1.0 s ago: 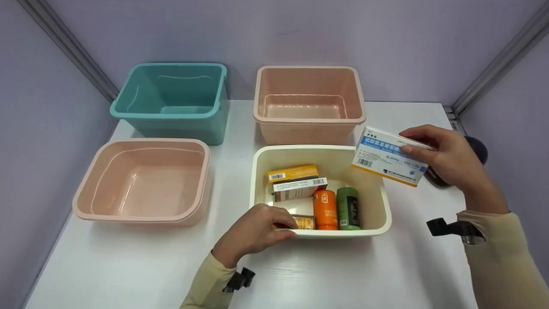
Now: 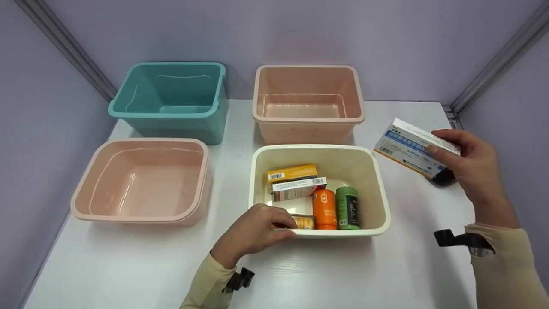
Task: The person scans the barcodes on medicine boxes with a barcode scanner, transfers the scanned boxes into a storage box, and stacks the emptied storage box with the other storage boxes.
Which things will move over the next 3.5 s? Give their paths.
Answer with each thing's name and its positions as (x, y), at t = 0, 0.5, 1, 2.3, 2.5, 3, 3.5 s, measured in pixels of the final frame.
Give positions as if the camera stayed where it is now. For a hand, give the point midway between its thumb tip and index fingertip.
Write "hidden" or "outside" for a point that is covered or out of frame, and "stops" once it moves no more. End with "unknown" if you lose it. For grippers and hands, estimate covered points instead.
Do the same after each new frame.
white and blue medicine box: (415, 149) (431, 152) (450, 158) (445, 152) (440, 144) (421, 122) (399, 108)
right hand: (427, 142) (442, 145) (456, 158) (453, 152) (450, 143) (434, 117) (412, 103)

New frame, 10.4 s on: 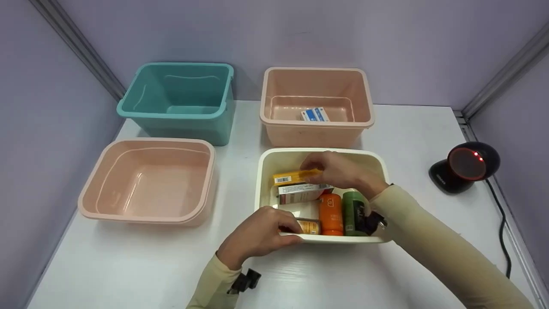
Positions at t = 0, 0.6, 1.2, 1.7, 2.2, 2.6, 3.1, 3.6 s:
yellow and white vitamin D3 box: hidden (299, 179) (301, 179) (300, 180) (299, 182) (299, 180) (303, 174) (307, 168)

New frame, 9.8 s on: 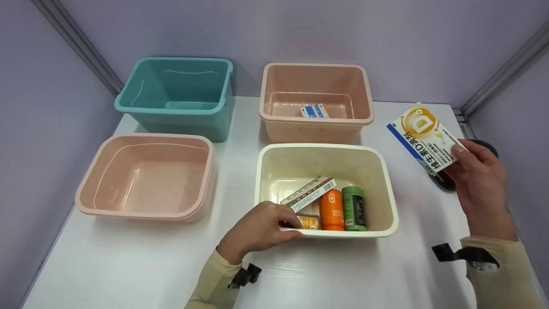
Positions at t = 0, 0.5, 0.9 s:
yellow and white vitamin D3 box: (425, 139) (410, 118) hidden
right hand: (451, 143) (437, 122) unknown

